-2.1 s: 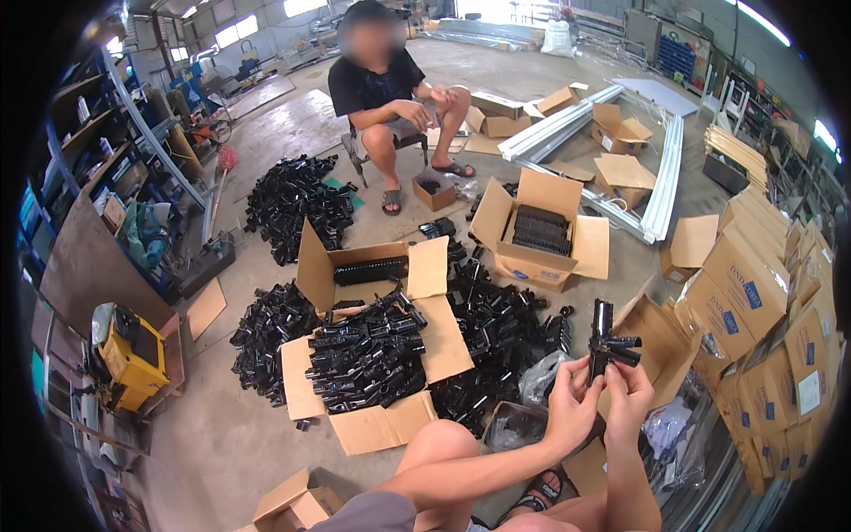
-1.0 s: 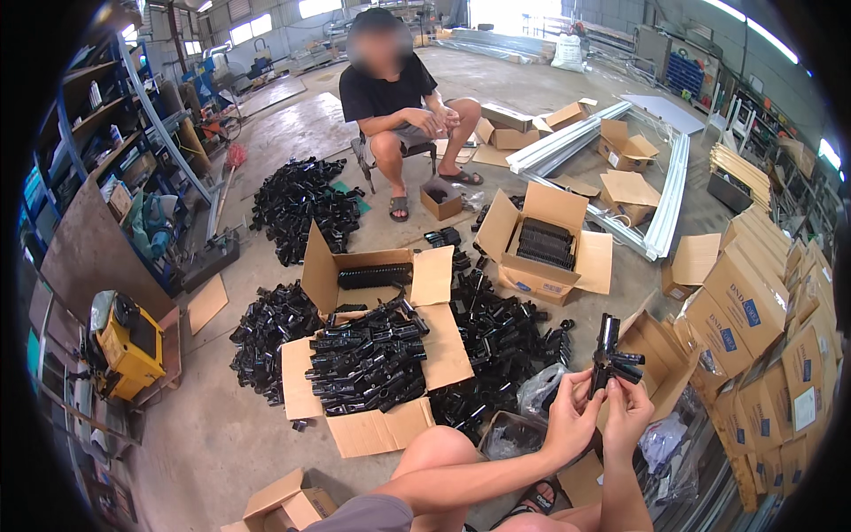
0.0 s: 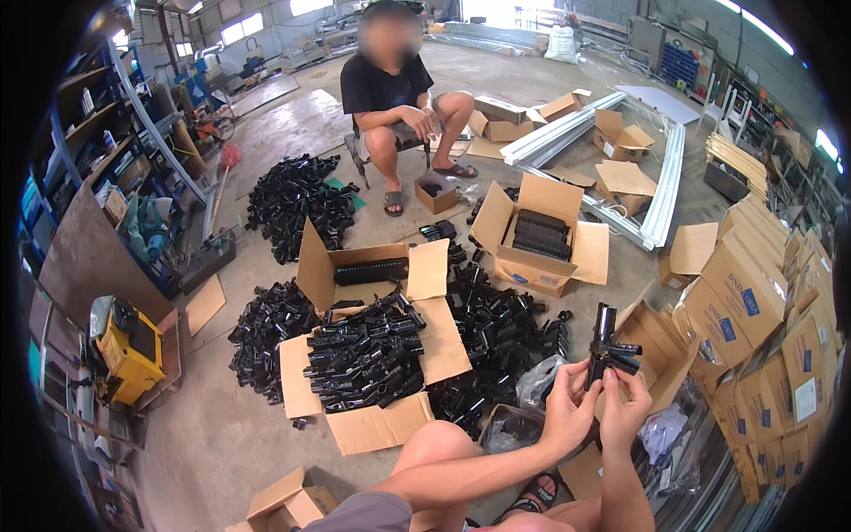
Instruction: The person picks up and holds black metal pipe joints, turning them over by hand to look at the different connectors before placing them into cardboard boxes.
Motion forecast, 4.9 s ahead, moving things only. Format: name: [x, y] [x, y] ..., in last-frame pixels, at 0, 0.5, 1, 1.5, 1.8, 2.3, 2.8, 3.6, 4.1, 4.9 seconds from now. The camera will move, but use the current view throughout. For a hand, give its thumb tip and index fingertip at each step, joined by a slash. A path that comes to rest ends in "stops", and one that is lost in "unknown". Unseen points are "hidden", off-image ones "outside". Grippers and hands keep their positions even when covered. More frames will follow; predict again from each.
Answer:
black multi-way pipe joint: [606, 347] [609, 349] [604, 346] [601, 342] [598, 343] [605, 346] [612, 350] [600, 348] [618, 345] [552, 326]

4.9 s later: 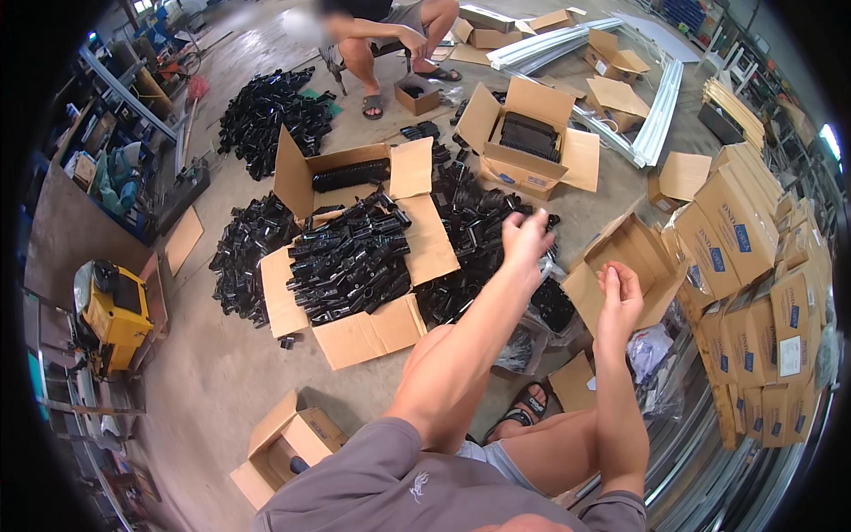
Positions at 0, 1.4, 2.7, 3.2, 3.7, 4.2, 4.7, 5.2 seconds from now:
flat square cardboard sheet: [634, 265] [634, 265] [626, 273] [625, 273] [655, 247] [683, 284] [617, 497] [597, 497]
left hand: [546, 211]/[530, 213] [602, 317]/[602, 305] [614, 329]/[615, 327] [611, 320]/[611, 318] [621, 318]/[620, 315] [630, 340]/[630, 337] [586, 263]/[589, 263] [612, 296]/[613, 296]
right hand: [615, 270]/[610, 264] [606, 301]/[607, 304] [585, 267]/[605, 266] [589, 269]/[602, 270] [649, 254]/[649, 255] [723, 306]/[723, 306] [673, 487]/[669, 488] [633, 389]/[630, 397]

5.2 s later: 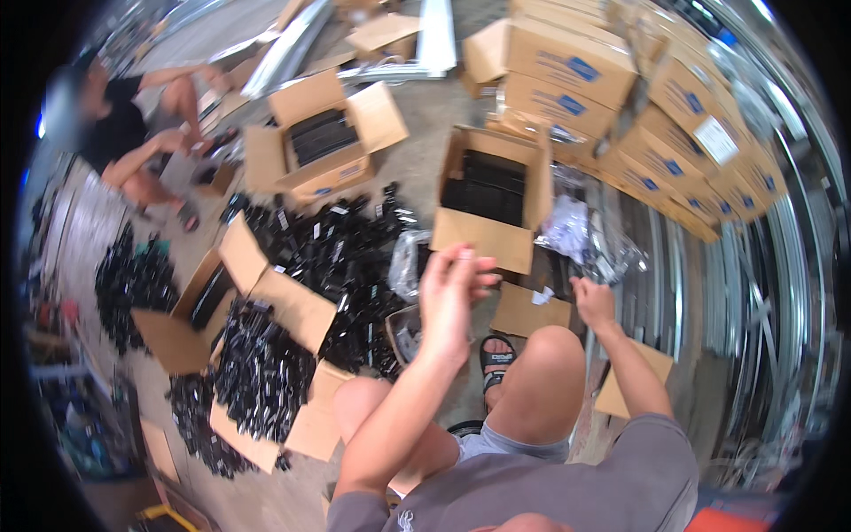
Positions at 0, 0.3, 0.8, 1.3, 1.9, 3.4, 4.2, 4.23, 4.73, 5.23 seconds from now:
black hinged pipe joint: hidden hidden hidden hidden hidden [397, 262] [453, 222] [445, 220] [440, 242] [442, 242]
left hand: [468, 251]/[472, 244] [506, 265]/[488, 250] [460, 237]/[446, 225] [272, 363]/[261, 350] [404, 389]/[401, 367] [366, 251]/[433, 271] [435, 238]/[442, 232] [433, 238]/[437, 231] [453, 272]/[444, 246] [460, 273]/[449, 249]
right hand: [577, 282]/[581, 290] [508, 272]/[503, 263] [456, 309]/[455, 301] [448, 367]/[439, 352] [411, 239]/[414, 238] [446, 253]/[440, 233] [513, 224]/[509, 220] [514, 221]/[510, 216] [494, 222]/[492, 228] [492, 224]/[493, 233]

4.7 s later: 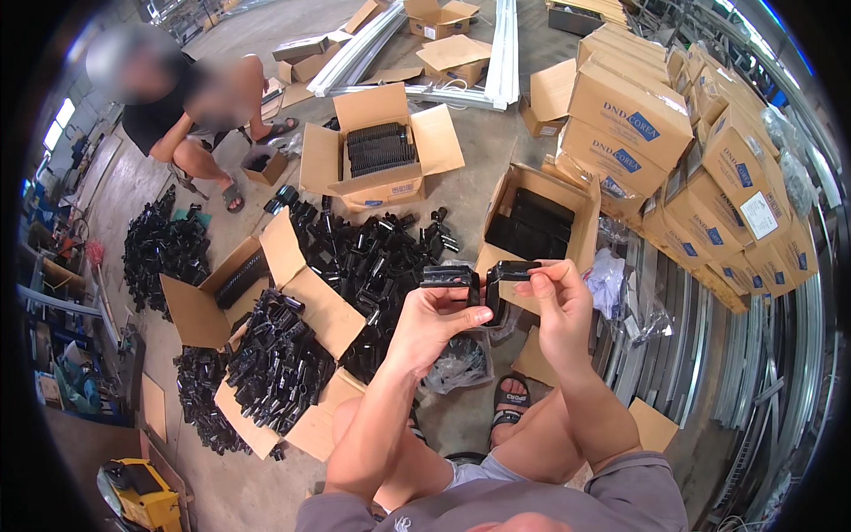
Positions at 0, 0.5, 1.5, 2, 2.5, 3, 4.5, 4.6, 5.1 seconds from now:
black hinged pipe joint: [481, 283] [483, 284] [363, 258] [308, 246] [363, 244] [378, 242] [418, 257] [408, 253] [389, 233]
left hand: [489, 315]/[484, 287] [495, 317]/[488, 291] [350, 268]/[343, 263] [332, 258]/[322, 253] [384, 261]/[374, 251] [392, 267]/[369, 252] [417, 276]/[407, 264] [396, 264]/[394, 256] [378, 250]/[380, 241]

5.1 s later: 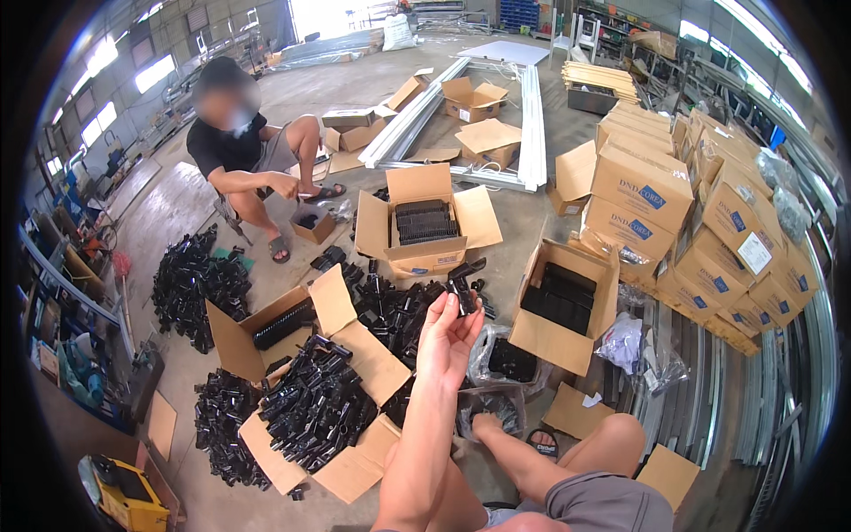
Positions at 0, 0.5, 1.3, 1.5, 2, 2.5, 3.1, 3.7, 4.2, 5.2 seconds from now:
black hinged pipe joint: [461, 285] [460, 283] [460, 289] [479, 289] [498, 295] [507, 297] [511, 295] [513, 296] [512, 296] [500, 299]
left hand: [452, 297]/[452, 292] [454, 296]/[453, 294] [455, 299]/[453, 293] [474, 302]/[467, 296] [503, 313]/[488, 302] [512, 314]/[497, 303] [514, 314]/[500, 304] [520, 315]/[505, 305] [518, 315]/[503, 306] [505, 317]/[490, 309]
right hand: [478, 427]/[479, 421] [481, 434]/[482, 430] [485, 359]/[481, 357] [516, 296]/[510, 286] [515, 302]/[515, 296] [523, 301]/[522, 292] [529, 306]/[527, 296] [533, 303]/[530, 296] [530, 305]/[528, 297] [516, 313]/[519, 301]

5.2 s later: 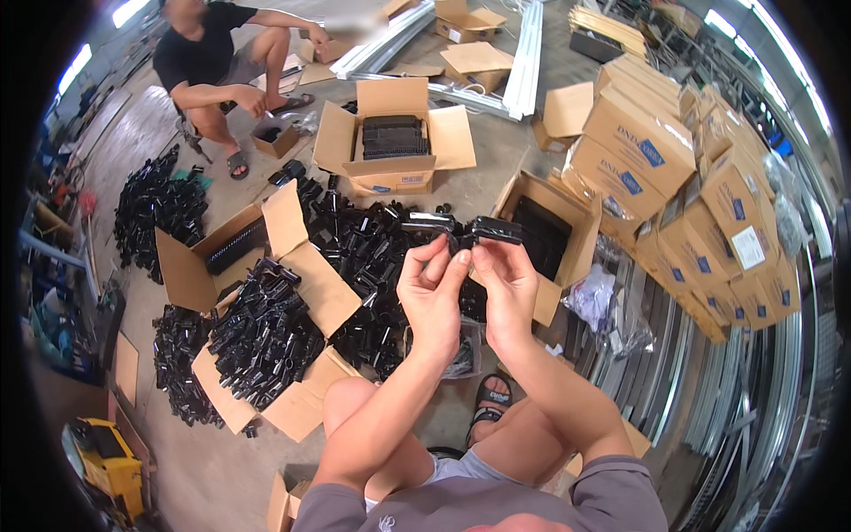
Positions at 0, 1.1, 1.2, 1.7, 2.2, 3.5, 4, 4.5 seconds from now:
black hinged pipe joint: [461, 233] [447, 229] [461, 231] [469, 234] [477, 246] [429, 257] [431, 251] [436, 250]
left hand: [465, 255]/[448, 243] [455, 260]/[438, 242] [460, 260]/[444, 242] [467, 263]/[445, 238] [436, 239]/[451, 224] [448, 267]/[430, 242] [448, 263]/[434, 238] [453, 257]/[436, 236]
right hand: [479, 251]/[484, 238] [473, 249]/[473, 238] [478, 251]/[477, 239] [502, 242]/[507, 223] [502, 248]/[510, 237] [493, 252]/[503, 218] [499, 253]/[502, 227] [503, 251]/[507, 238]

